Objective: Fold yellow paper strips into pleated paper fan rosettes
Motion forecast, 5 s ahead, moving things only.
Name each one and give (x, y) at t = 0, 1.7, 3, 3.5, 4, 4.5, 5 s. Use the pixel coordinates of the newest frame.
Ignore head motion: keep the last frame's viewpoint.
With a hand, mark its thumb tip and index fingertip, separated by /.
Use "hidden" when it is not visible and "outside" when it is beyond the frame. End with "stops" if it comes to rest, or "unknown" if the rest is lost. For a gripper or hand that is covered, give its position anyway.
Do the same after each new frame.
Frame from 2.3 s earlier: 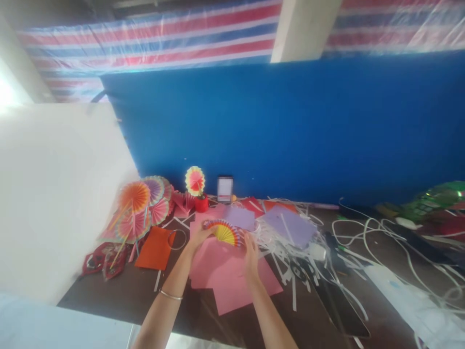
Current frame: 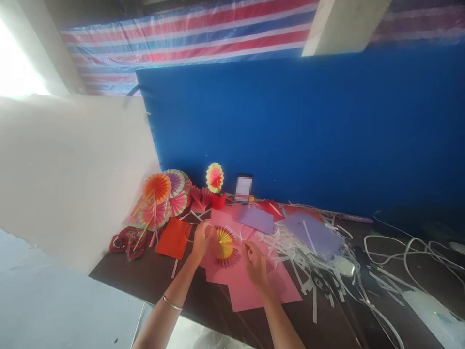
black-handled scissors: (302, 274) (326, 280) (241, 252) (230, 260) (214, 253) (199, 251) (182, 238)
left hand: (210, 228)/(214, 227) (240, 205)/(241, 203) (181, 237)/(180, 235) (188, 235)/(186, 238) (192, 244)/(190, 242) (169, 216)/(170, 218) (165, 218)/(168, 217)
right hand: (243, 246)/(241, 244) (325, 281)/(329, 283) (243, 251)/(244, 257) (231, 257)/(232, 263) (218, 249)/(217, 260) (205, 241)/(201, 259) (189, 227)/(185, 243)

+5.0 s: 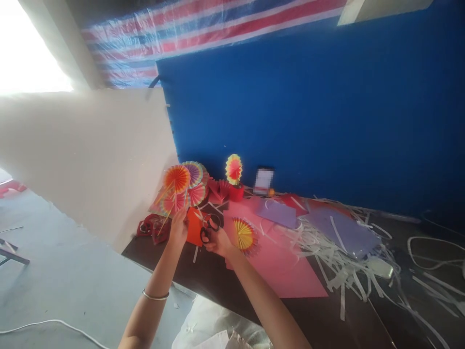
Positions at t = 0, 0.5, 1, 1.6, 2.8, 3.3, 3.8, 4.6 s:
black-handled scissors: (206, 228) (206, 225) (206, 225) (206, 224) (205, 225) (245, 235) (290, 247) (290, 247)
left hand: (187, 208)/(190, 207) (186, 210)/(187, 208) (186, 209)/(186, 210) (185, 209)/(185, 209) (182, 210)/(183, 211) (198, 214)/(195, 219) (241, 231)/(237, 235) unknown

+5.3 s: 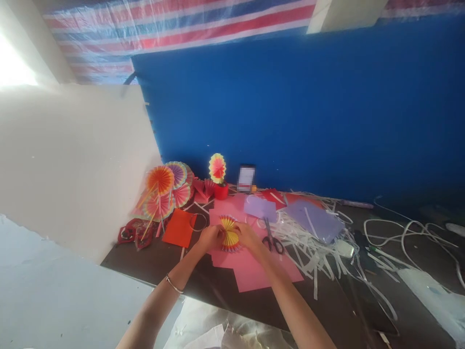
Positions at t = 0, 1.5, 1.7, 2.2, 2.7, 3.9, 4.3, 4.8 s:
yellow pleated paper fan with red edge: (230, 234) (238, 223) (235, 215) (236, 221) (238, 218) (234, 225) (233, 228) (233, 232)
left hand: (222, 233)/(225, 234) (234, 228)/(234, 232) (234, 224)/(234, 230) (234, 226)/(235, 231) (234, 225)/(238, 228) (236, 227)/(238, 225) (238, 228)/(238, 230) (237, 228)/(240, 230)

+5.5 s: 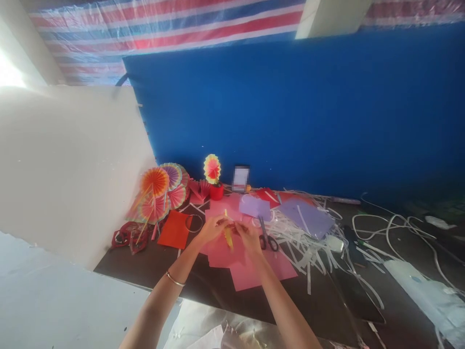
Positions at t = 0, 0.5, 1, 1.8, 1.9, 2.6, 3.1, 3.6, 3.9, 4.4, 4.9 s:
right hand: (236, 223)/(233, 225) (234, 225)/(231, 226) (230, 228)/(231, 227) (231, 227)/(229, 225) (230, 228)/(228, 226) (230, 227)/(230, 230) (232, 226)/(235, 229) (232, 228)/(236, 227) (236, 231)/(232, 230) (235, 232)/(232, 233) (237, 234)/(235, 237)

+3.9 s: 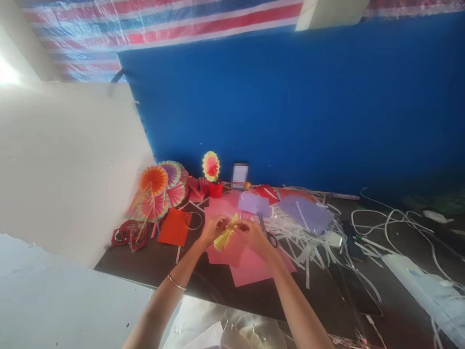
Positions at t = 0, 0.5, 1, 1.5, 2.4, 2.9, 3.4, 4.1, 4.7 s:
yellow pleated paper fan with red edge: (227, 233) (227, 233) (227, 231) (226, 228) (235, 227) (228, 230) (231, 236) stops
left hand: (227, 222)/(230, 226) (227, 220)/(228, 224) (224, 217)/(223, 222) (220, 214)/(221, 220) (225, 210)/(221, 218) (226, 213)/(225, 221) (236, 222)/(233, 223) (237, 228)/(235, 234) (236, 225)/(232, 231)
right hand: (235, 228)/(232, 227) (235, 229)/(231, 230) (237, 231)/(235, 234) (237, 229)/(237, 231) (246, 219)/(249, 224) (239, 224)/(239, 230) (242, 225)/(241, 229) (242, 231)/(237, 230) (237, 227)/(235, 228)

